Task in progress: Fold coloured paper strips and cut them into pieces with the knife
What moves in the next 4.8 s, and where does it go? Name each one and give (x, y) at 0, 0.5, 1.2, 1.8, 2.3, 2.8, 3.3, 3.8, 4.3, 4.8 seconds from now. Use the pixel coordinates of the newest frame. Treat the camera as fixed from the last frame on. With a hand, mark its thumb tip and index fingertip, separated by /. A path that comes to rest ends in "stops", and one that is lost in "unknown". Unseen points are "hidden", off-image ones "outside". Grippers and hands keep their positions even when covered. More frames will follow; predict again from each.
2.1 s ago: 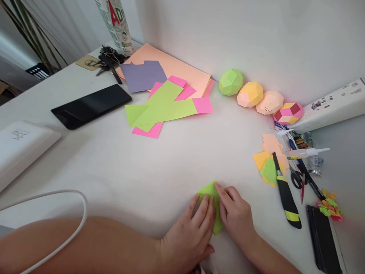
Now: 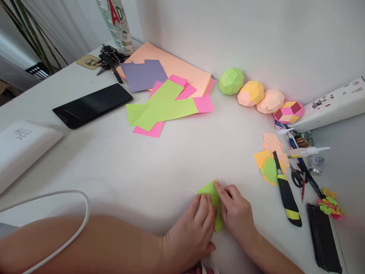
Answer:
small folded green paper: (212, 204) (212, 204) (215, 205) (216, 203) (221, 206) (221, 204) (222, 207) (223, 209) (224, 213) (225, 219)
left hand: (217, 244)/(215, 207) (193, 263)/(214, 220) (206, 241)/(211, 207) (214, 223)/(217, 198) (215, 214)/(210, 205) (216, 210)/(220, 196) (218, 216)/(221, 196) (220, 231)/(219, 197) (217, 237)/(219, 199) (229, 230)/(221, 217)
right hand: (226, 195)/(215, 180) (226, 195)/(215, 182) (228, 199)/(219, 186) (225, 203)/(221, 188) (239, 209)/(235, 191) (223, 220)/(222, 199) (211, 234)/(225, 213) (208, 256)/(220, 228) (239, 237)/(233, 226) (242, 226)/(239, 235)

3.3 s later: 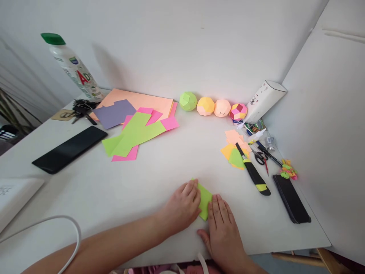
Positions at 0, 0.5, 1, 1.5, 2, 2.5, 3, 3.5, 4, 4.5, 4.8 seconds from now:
small folded green paper: (203, 199) (203, 200) (204, 203) (196, 202) (196, 220) (190, 211) (196, 222) (198, 202) (190, 187) (195, 196) (197, 192)
left hand: (201, 208)/(200, 191) (204, 220)/(199, 192) (202, 226)/(199, 194) (200, 208)/(196, 203) (196, 197)/(190, 201) (190, 188)/(182, 194) (198, 199)/(189, 201) (199, 193)/(199, 194) (192, 181)/(193, 183) (184, 192)/(192, 182) (185, 208)/(200, 201)
right hand: (198, 225)/(207, 204) (198, 246)/(203, 217) (218, 217)/(213, 210) (209, 202)/(209, 210) (200, 201)/(198, 202) (209, 190)/(211, 191) (197, 201)/(201, 206) (208, 187)/(204, 183) (200, 207)/(194, 202) (205, 206)/(201, 212) (209, 198)/(207, 203)

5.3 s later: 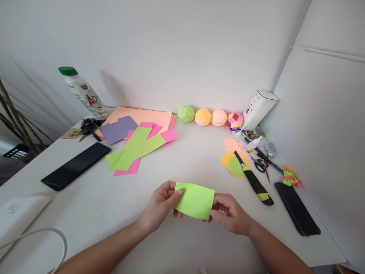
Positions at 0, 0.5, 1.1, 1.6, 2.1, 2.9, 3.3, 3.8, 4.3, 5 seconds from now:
small folded green paper: (194, 201) (192, 217) (193, 216) (193, 212) (190, 208) (189, 204) (190, 202) (191, 202) (192, 203) (188, 203)
left hand: (184, 189)/(178, 195) (185, 199)/(188, 194) (185, 208)/(188, 211) (187, 218)/(187, 216) (180, 215)/(186, 216) (182, 217)/(190, 199) (188, 213)/(188, 206) (187, 206)/(183, 213) (186, 205)/(181, 215) (174, 218)/(184, 214)
right hand: (210, 211)/(207, 209) (204, 216)/(196, 222) (204, 218)/(200, 221) (201, 220)/(204, 221) (198, 207)/(199, 212) (199, 196)/(199, 203) (200, 197)/(201, 204) (201, 198)/(201, 204) (201, 198)/(202, 203) (200, 195)/(197, 202)

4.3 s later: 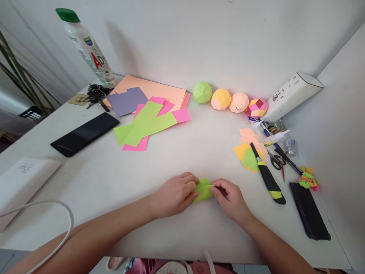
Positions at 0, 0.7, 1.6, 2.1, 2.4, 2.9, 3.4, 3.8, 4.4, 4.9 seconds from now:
left hand: (197, 192)/(191, 200) (184, 203)/(193, 200) (194, 217)/(194, 204) (195, 217)/(196, 202) (194, 219)/(196, 203) (194, 215)/(198, 199) (190, 215)/(200, 197) (193, 221)/(198, 198) (194, 208)/(194, 199) (199, 193)/(196, 199)
right hand: (212, 187)/(212, 192) (211, 184)/(207, 190) (210, 184)/(207, 190) (210, 184)/(205, 188) (208, 182)/(205, 182) (211, 185)/(204, 181) (211, 184)/(204, 183) (201, 188)/(204, 184) (213, 193)/(206, 188) (211, 194)/(206, 198)

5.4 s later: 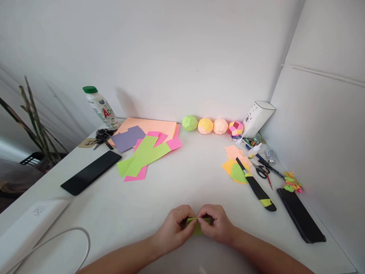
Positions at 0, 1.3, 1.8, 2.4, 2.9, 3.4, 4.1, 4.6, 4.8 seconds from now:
small folded green paper: (198, 226) (210, 212) (197, 222) (200, 207) (200, 208) (189, 206) (193, 200) stops
left hand: (195, 221)/(192, 227) (186, 207)/(184, 209) (192, 216)/(190, 219) (196, 215)/(189, 221) (199, 220)/(198, 221) (184, 213)/(179, 211) (185, 225)/(181, 229) (193, 241)/(187, 245) (195, 240)/(188, 247)
right hand: (201, 220)/(201, 225) (213, 207)/(215, 212) (205, 217)/(208, 222) (201, 216)/(202, 205) (201, 220)/(201, 203) (216, 194)/(218, 195) (205, 214)/(207, 217) (198, 243)/(190, 244) (200, 244)/(191, 245)

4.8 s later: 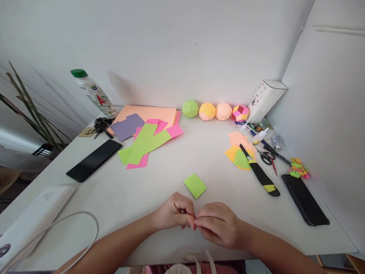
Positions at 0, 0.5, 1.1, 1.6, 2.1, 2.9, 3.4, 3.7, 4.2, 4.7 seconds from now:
left hand: (198, 224)/(191, 229) (198, 229)/(191, 232) (199, 234)/(191, 235) (198, 234)/(191, 234) (198, 234)/(192, 235) (198, 234)/(193, 228) (200, 235)/(194, 226) (200, 234)/(195, 227) (199, 231)/(194, 223) (200, 226)/(194, 222)
right hand: (202, 227)/(193, 228) (205, 222)/(200, 227) (202, 228)/(198, 235) (200, 229)/(199, 236) (205, 226)/(202, 234) (204, 226)/(201, 229) (204, 232)/(202, 235) (204, 231)/(204, 234) (206, 229)/(204, 231) (205, 226)/(204, 230)

